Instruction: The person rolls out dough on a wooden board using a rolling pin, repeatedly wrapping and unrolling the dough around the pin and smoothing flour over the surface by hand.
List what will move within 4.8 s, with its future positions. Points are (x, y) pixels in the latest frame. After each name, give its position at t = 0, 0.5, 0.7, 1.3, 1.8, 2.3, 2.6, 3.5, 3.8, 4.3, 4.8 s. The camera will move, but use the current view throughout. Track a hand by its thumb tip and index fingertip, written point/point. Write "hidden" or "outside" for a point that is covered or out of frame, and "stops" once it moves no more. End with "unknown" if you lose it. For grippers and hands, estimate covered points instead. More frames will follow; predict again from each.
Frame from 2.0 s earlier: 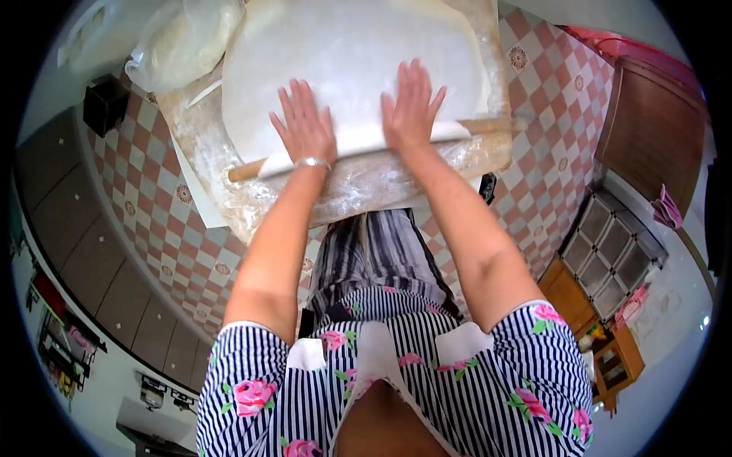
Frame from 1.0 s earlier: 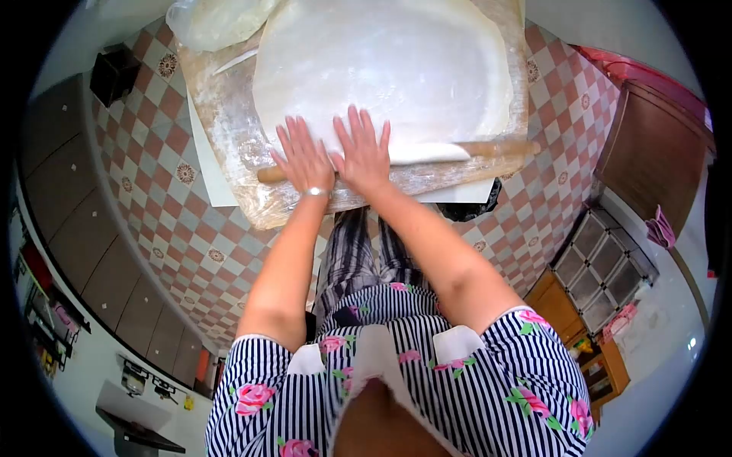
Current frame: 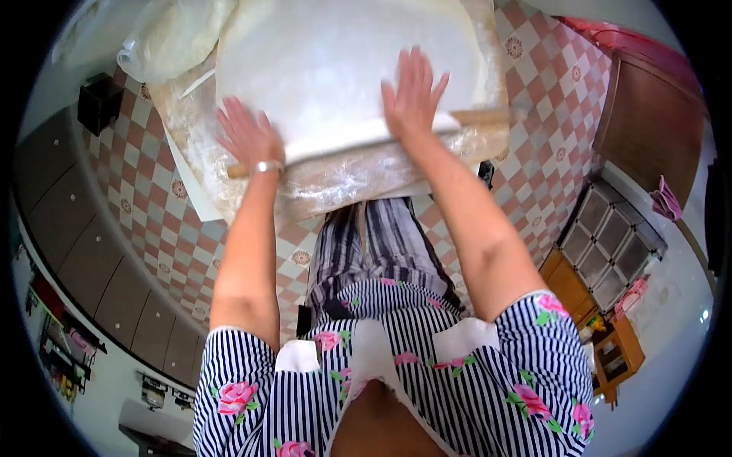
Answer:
long wooden rolling pin: (360, 135) (363, 126) (360, 118) (366, 135) (366, 105) (365, 109) (364, 109) (360, 133) (357, 138) (357, 106) (371, 111)
large white dough sheet: (348, 66) (348, 60) (347, 60) (351, 61) (353, 45) (351, 46) (349, 47) (350, 63) (348, 63) (349, 52) (361, 49)
left hand: (267, 121)/(240, 101) (325, 98)/(304, 71) (309, 110)/(291, 81) (285, 128)/(265, 99) (307, 78)/(290, 51) (281, 91)/(264, 61) (267, 101)/(249, 73) (277, 139)/(255, 112) (337, 150)/(352, 130) (333, 68)/(306, 41) (320, 92)/(311, 61)
right hand: (381, 94)/(402, 60) (373, 88)/(392, 56) (398, 91)/(417, 56) (433, 100)/(449, 69) (373, 58)/(392, 25) (421, 69)/(443, 39) (442, 65)/(464, 40) (490, 99)/(504, 92) (378, 151)/(366, 125) (347, 65)/(368, 32) (392, 89)/(410, 55)

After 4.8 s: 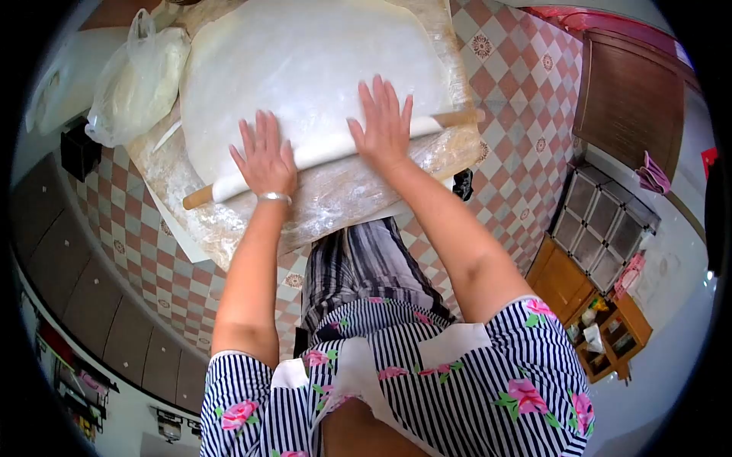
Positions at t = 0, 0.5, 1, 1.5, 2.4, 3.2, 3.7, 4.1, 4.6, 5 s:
long wooden rolling pin: (332, 146) (324, 141) (316, 133) (319, 142) (319, 134) (333, 179) (334, 135) (340, 142) (324, 134) (327, 148)
large white dough sheet: (315, 85) (307, 81) (301, 75) (302, 76) (304, 73) (315, 114) (323, 90) (329, 91) (314, 85) (316, 93)
left hand: (280, 134)/(267, 105) (245, 135)/(227, 108) (213, 134)/(193, 111) (297, 134)/(281, 112) (237, 144)/(222, 117) (278, 205)/(265, 179) (277, 114)/(261, 87) (259, 147)/(242, 117) (225, 140)/(203, 113) (219, 171)/(202, 148)
right hand: (350, 120)/(364, 83) (393, 89)/(415, 58) (416, 68)/(436, 40) (296, 128)/(305, 92) (371, 92)/(387, 57) (390, 171)/(394, 139) (326, 93)/(347, 57) (386, 103)/(407, 69) (417, 72)/(441, 44) (436, 92)/(453, 64)

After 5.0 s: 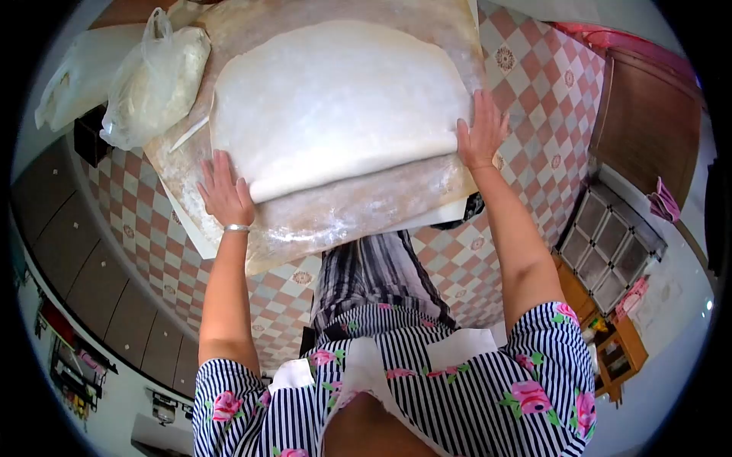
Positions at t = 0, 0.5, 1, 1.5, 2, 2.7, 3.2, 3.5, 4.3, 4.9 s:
long wooden rolling pin: (348, 163) (342, 129) (349, 127) (346, 137) (335, 95) (343, 104) (338, 94) (339, 82) (356, 106) (339, 96)
large white dough sheet: (340, 106) (338, 91) (340, 86) (337, 89) (333, 73) (337, 74) (332, 68) (338, 65) (346, 73) (334, 68)
left hand: (237, 176)/(221, 152) (295, 102)/(275, 71) (254, 131)/(238, 100) (225, 154)/(211, 128) (302, 75)/(282, 44) (232, 121)/(215, 95) (211, 103)/(191, 83) (291, 55)/(270, 27) (222, 126)/(207, 100) (235, 121)/(224, 89)
right hand: (460, 112)/(479, 85) (341, 90)/(364, 48) (420, 71)/(444, 44) (465, 81)/(486, 57) (322, 51)/(344, 13) (446, 52)/(469, 28) (452, 34)/(473, 13) (335, 38)/(359, 4) (452, 53)/(472, 25) (441, 56)/(442, 24)

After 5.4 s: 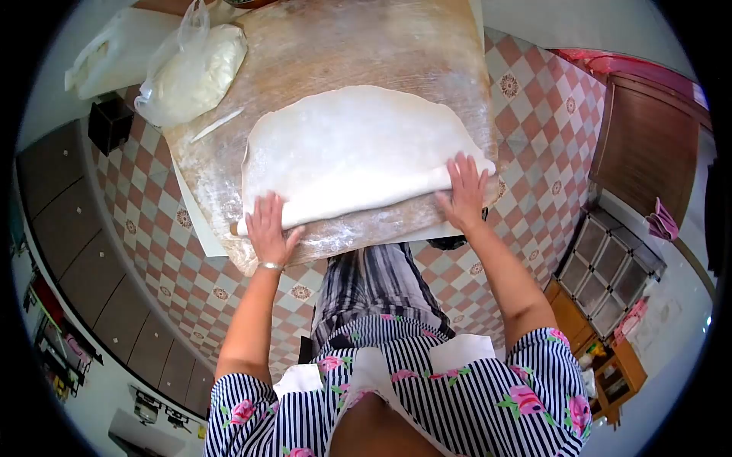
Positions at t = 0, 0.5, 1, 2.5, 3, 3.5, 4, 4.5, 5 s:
long wooden rolling pin: (364, 195) (370, 144) (378, 147) (354, 144) (369, 121) (363, 141) (349, 120) (361, 119) (367, 115)
large white dough sheet: (359, 155) (365, 129) (371, 126) (348, 123) (363, 112) (357, 123) (345, 111) (358, 109) (362, 106)
left hand: (299, 227)/(278, 194) (320, 128)/(307, 98) (281, 141)/(268, 109) (281, 142)/(263, 116) (242, 125)/(226, 98) (241, 162)/(229, 135) (224, 130)/(206, 114) (285, 118)/(273, 88) (253, 134)/(241, 106)
right hand: (443, 184)/(451, 154) (354, 112)/(373, 75) (424, 110)/(442, 79) (400, 104)/(419, 70) (429, 75)/(450, 45) (463, 92)/(476, 63) (451, 60)/(467, 39) (400, 77)/(416, 46) (450, 68)/(468, 42)

